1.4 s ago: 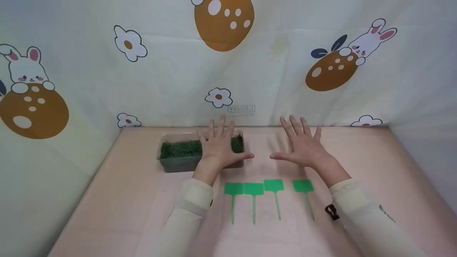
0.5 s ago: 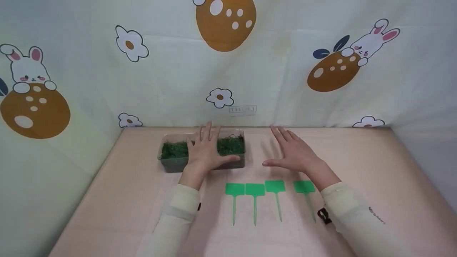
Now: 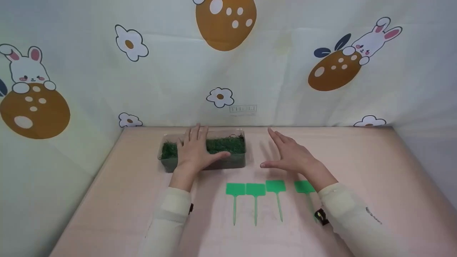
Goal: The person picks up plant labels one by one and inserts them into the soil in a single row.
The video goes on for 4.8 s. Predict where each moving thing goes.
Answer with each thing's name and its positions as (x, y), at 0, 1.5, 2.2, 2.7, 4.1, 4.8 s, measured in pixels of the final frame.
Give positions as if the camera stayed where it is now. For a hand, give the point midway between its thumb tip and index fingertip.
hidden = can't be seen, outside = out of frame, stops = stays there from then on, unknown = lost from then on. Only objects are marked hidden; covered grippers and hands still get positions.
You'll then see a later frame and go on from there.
clear rectangular planter with green grass: (203, 151) (203, 151) (204, 151) (207, 151) (242, 152) (251, 154)
right hand: (262, 149) (251, 153) (243, 156) (245, 156) (281, 156) (292, 159)

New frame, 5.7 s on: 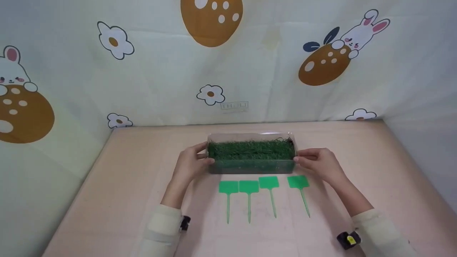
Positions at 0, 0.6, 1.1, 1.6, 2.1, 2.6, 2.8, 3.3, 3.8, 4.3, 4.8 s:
right hand: (293, 158) (293, 158) (293, 159) (293, 159) (293, 158) (296, 152) (294, 151) (285, 155) (270, 166) (261, 176) (256, 182)

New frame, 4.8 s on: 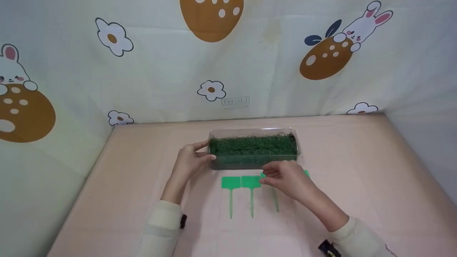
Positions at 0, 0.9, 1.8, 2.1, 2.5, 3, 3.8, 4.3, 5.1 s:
green T-shaped plant label: (231, 186) (231, 186) (231, 186) (231, 186) (231, 186) (231, 186) (223, 189) stops
right hand: (258, 177) (243, 187) (232, 198) (229, 200) (227, 201) (227, 202) (234, 196) (232, 199) (231, 195)

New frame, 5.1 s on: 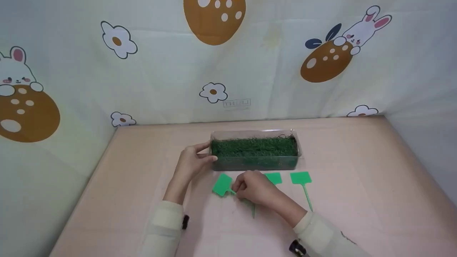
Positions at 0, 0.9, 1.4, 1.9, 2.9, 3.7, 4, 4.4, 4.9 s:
green T-shaped plant label: (225, 187) (225, 177) (223, 168) (223, 161) (219, 154) (220, 152) (220, 151) stops
right hand: (232, 196) (233, 188) (230, 180) (228, 174) (225, 168) (224, 165) (224, 164) (224, 162) (223, 160)

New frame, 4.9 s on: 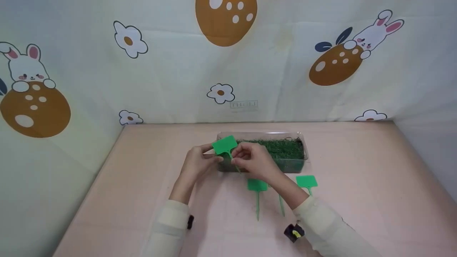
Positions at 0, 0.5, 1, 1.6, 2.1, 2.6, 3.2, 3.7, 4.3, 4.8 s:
green T-shaped plant label: (226, 148) (226, 147) (226, 145) (228, 142) (228, 140) (230, 139) (230, 136) stops
right hand: (229, 161) (228, 159) (228, 157) (228, 154) (228, 152) (230, 150) (229, 148) (229, 145) (226, 143) (225, 142)

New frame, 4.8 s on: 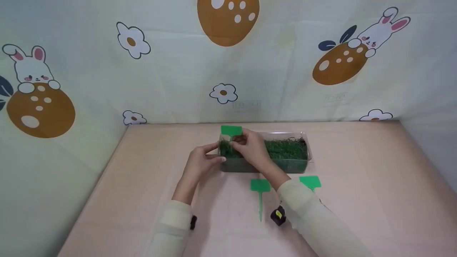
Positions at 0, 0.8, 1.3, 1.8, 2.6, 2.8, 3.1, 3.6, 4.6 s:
right hand: (228, 142) (226, 144) (226, 146) (226, 147) (235, 140) (236, 140) (240, 140) (245, 140) (248, 142)

